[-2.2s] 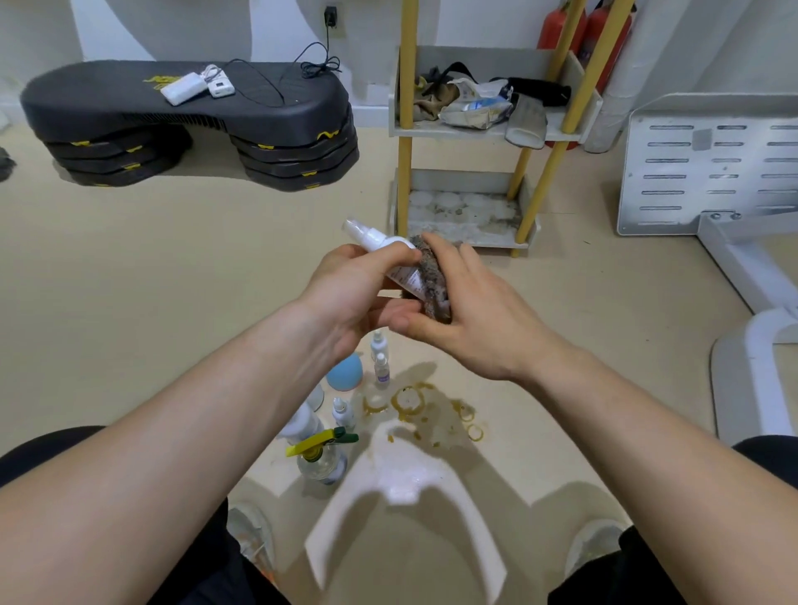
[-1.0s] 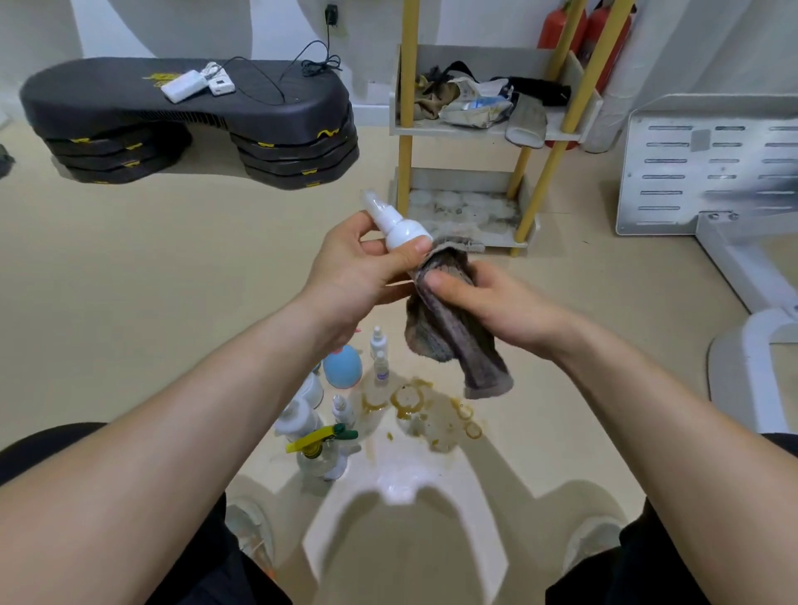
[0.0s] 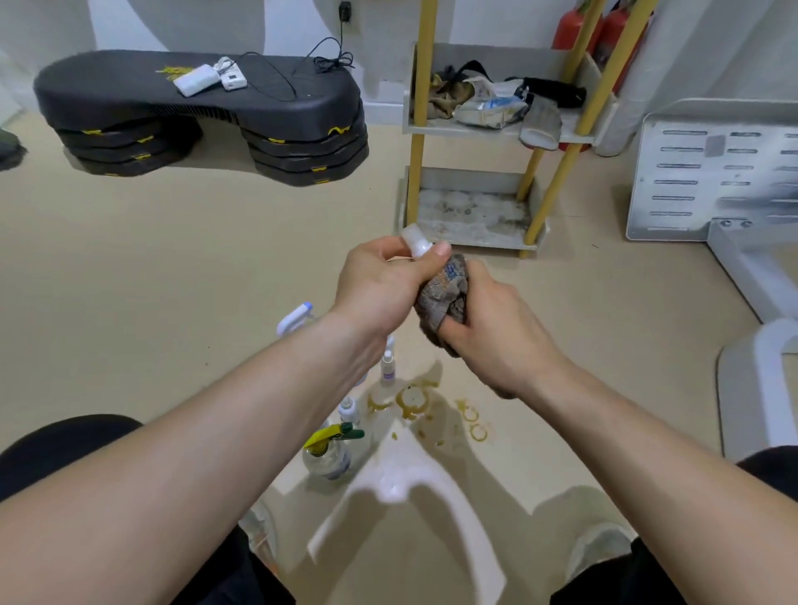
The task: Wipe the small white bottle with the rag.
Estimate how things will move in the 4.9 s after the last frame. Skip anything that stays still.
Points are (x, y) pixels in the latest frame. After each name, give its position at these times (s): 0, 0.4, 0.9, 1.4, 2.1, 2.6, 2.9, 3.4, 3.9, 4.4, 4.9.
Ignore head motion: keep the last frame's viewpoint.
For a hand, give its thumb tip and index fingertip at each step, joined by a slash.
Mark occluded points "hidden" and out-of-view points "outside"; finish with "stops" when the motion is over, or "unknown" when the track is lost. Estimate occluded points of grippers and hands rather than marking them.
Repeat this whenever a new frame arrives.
small white spray bottle with blue label: (421, 246) (415, 241) (510, 211) (484, 280) (469, 299) (426, 276) (464, 248) (488, 282) (457, 256) (462, 275) (457, 280)
gray-brown striped rag: (443, 297) (444, 327) (471, 277) (498, 285) (494, 247) (496, 299) (512, 263) (507, 291) (495, 274) (501, 253) (507, 252)
left hand: (445, 244)/(440, 261) (429, 230)/(433, 245) (442, 283)/(447, 282) (487, 310)/(476, 289) (458, 287)/(454, 279) (401, 258)/(403, 265) (430, 252)/(439, 266) (441, 271)/(463, 321) (442, 269)/(426, 277) (463, 281)/(466, 282) (445, 273)/(463, 288)
right hand: (428, 305)/(452, 285) (409, 303)/(414, 284) (497, 231)/(442, 246) (507, 242)/(482, 252) (500, 260)/(489, 254) (497, 274)/(496, 293) (576, 195)/(472, 212) (536, 232)/(483, 249) (497, 253)/(460, 244) (488, 240)/(468, 236) (492, 248)/(486, 232)

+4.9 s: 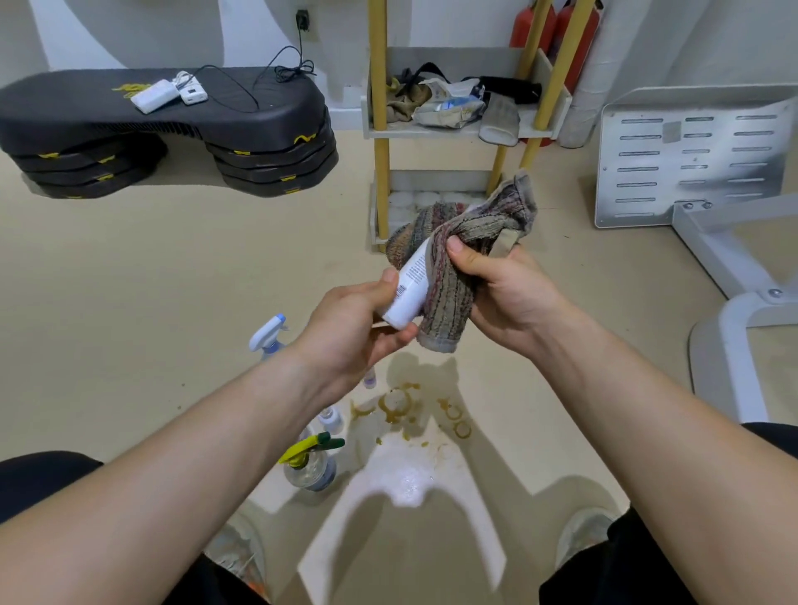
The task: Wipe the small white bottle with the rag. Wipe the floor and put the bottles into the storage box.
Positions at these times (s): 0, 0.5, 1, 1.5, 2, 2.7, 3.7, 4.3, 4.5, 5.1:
small white spray bottle with blue label: (413, 283) (416, 292) (423, 298) (410, 340) (416, 318) (426, 286) (416, 291) (358, 291) (347, 296) (358, 323)
gray-brown striped rag: (459, 252) (468, 259) (479, 270) (419, 266) (423, 314) (460, 254) (434, 323) (441, 390) (442, 390) (474, 355)
left hand: (400, 276)/(419, 291) (412, 291)/(413, 293) (435, 314)/(414, 294) (425, 323)/(421, 312) (430, 348)/(428, 335) (432, 308)/(441, 300) (433, 320)/(420, 275) (372, 282)/(350, 278) (354, 287)/(347, 278) (372, 309)/(367, 307)
right hand: (444, 248)/(436, 234) (446, 248)/(448, 246) (450, 242)/(460, 239) (434, 300)/(399, 253) (426, 294)/(405, 269) (467, 237)/(423, 254) (446, 270)/(436, 309) (437, 338)/(442, 354) (441, 354)/(446, 370) (481, 358)/(487, 356)

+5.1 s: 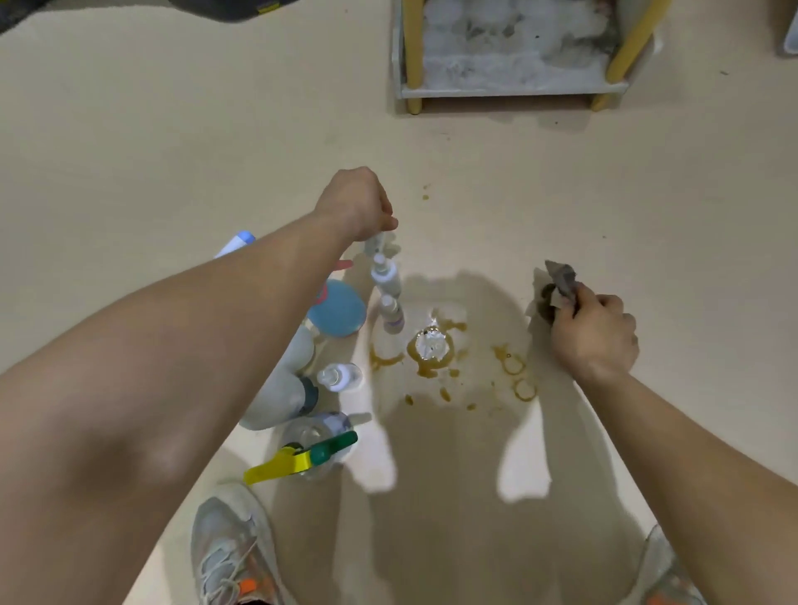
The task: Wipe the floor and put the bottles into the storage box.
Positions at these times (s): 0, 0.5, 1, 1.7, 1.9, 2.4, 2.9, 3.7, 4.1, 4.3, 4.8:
small white spray bottle with blue label: (375, 242) (372, 242) (372, 249) (388, 222) (397, 215) (347, 376) (334, 416) (353, 396) (357, 394) (357, 392) (364, 386)
gray-brown striped rag: (557, 291) (459, 336) (413, 357) (482, 420) (533, 380) (458, 448) (423, 368) (383, 338) (385, 340) (385, 341) (401, 354)
small white spray bottle: (339, 377) (339, 377) (339, 377) (339, 377) (339, 377) (339, 377) hidden hidden hidden hidden (340, 399)
small bottle with purple label: (391, 313) (391, 313) (391, 313) (391, 313) (391, 313) (391, 313) (391, 313) hidden hidden hidden (390, 344)
left hand: (396, 218)/(388, 214) (367, 214)/(375, 221) (378, 227)/(387, 223) (384, 200)/(389, 184) (395, 193)/(397, 175) (309, 316)/(324, 318) (340, 380)/(329, 375) (338, 367)/(348, 357) (335, 369)/(343, 352) (340, 370)/(347, 348) (338, 375)/(339, 367)
right hand: (571, 300)/(576, 292) (419, 370)/(421, 329) (387, 397)/(372, 359) (455, 488)/(453, 431) (510, 417)/(500, 377) (463, 386)/(457, 414) (406, 328)/(398, 277) (390, 289)/(389, 264) (394, 290)/(393, 270) (395, 292)/(392, 273) (423, 308)/(421, 295)

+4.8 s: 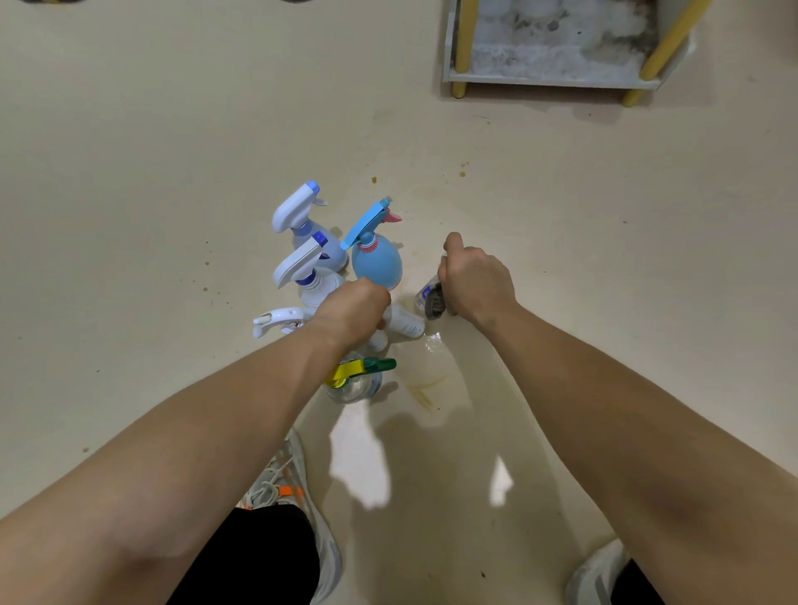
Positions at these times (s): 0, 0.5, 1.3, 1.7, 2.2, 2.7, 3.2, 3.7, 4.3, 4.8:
small white spray bottle with blue label: (404, 322) (483, 220) hidden hidden hidden hidden hidden hidden hidden hidden
gray-brown striped rag: (435, 303) (541, 198) hidden hidden hidden hidden hidden hidden hidden outside
small white spray bottle: (377, 339) (447, 240) hidden hidden hidden hidden hidden hidden hidden hidden
small bottle with purple label: (424, 297) (524, 191) hidden hidden hidden hidden hidden hidden hidden hidden
left hand: (378, 317)/(378, 311) (452, 205)/(450, 210) unknown
right hand: (459, 262)/(457, 252) (572, 138)/(568, 136) unknown

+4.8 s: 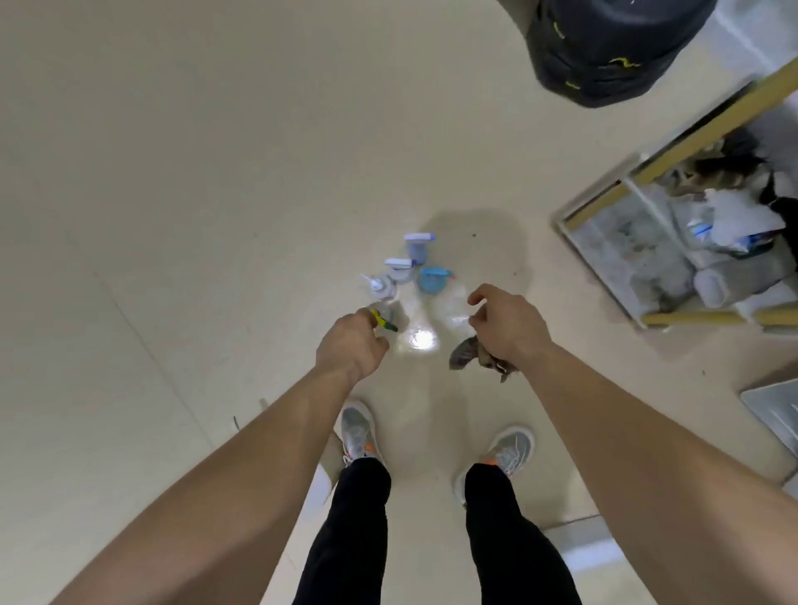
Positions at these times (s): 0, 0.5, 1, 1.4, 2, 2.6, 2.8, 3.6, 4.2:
gray-brown striped rag: (479, 357) (430, 307) (432, 287) (434, 271) (449, 244) (450, 264) (459, 272) (460, 303) (582, 312)
blue spray bottle with pink trigger: (433, 279) (433, 279) (411, 294) (408, 297) (434, 287) (438, 286) (435, 297) (425, 308) (522, 310)
clear spray bottle with yellow-green trigger: (383, 317) (383, 317) (383, 317) (385, 314) (392, 302) (386, 299) (383, 299) (387, 297) (491, 275)
white spray bottle with white trigger: (380, 287) (380, 287) (380, 287) (381, 286) (374, 280) (368, 279) (365, 278) (357, 284) (436, 241)
white spray bottle with dark blue nozzle: (400, 269) (400, 269) (400, 269) (395, 272) (407, 268) (412, 266) (415, 265) (428, 283) (533, 264)
pale lavender spray bottle with blue nozzle: (418, 247) (418, 247) (418, 247) (418, 247) (418, 247) (424, 237) (430, 239) (453, 268) hidden
left hand: (381, 338)/(374, 324) (367, 318)/(377, 307) (374, 315)/(373, 307) (370, 312)/(367, 308) (383, 299)/(378, 301) (374, 298)/(373, 301) (374, 297)/(370, 297) (380, 294)/(374, 298) (474, 271)/(460, 272)
right hand: (475, 317)/(470, 302) (434, 294)/(432, 271) (426, 291)/(422, 290) (413, 275)/(411, 277) (428, 256)/(430, 256) (430, 261)/(436, 253) (434, 270)/(442, 264) (435, 290)/(456, 288) (549, 282)/(591, 272)

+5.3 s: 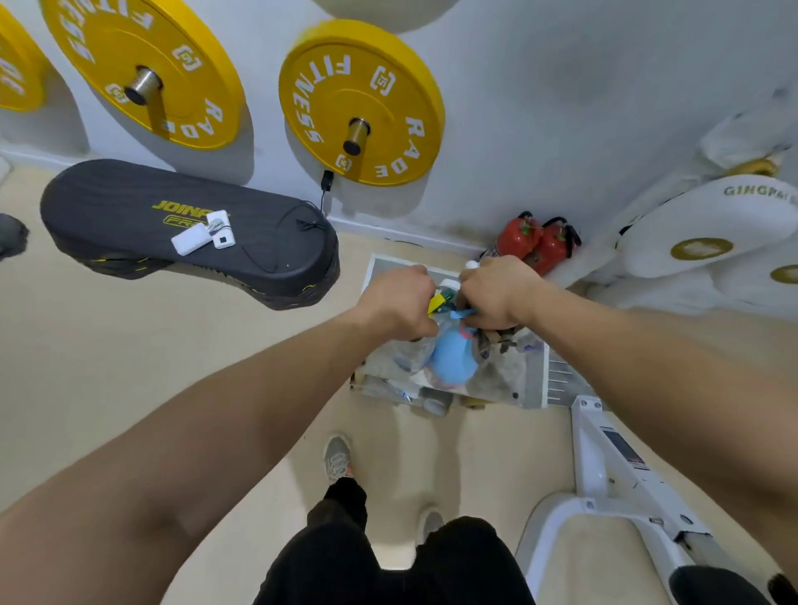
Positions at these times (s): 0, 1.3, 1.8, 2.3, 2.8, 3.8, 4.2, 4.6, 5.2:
gray-brown striped rag: (499, 338) (492, 354) (494, 359) (518, 363) (570, 367) (661, 366) (642, 353) (634, 387) (593, 371)
white spray bottle with white trigger: hidden (393, 267) (405, 274) (415, 270) stops
pale lavender spray bottle with blue nozzle: hidden hidden (480, 318) (496, 322) hidden hidden hidden hidden hidden
left hand: (426, 323)/(412, 312) (416, 327)/(405, 286) (432, 331)/(436, 271) (440, 327)/(448, 266) (578, 346)/(563, 331) (650, 341)/(698, 340) (650, 329)/(681, 335) (635, 336)/(659, 337) (592, 323)/(604, 303)
right hand: (458, 323)/(467, 304) (465, 336)/(445, 286) (466, 341)/(470, 271) (494, 329)/(508, 281) (596, 288)/(563, 318) (681, 386)/(667, 385) (645, 390)/(638, 352) (613, 381)/(620, 360) (617, 405)/(637, 398)

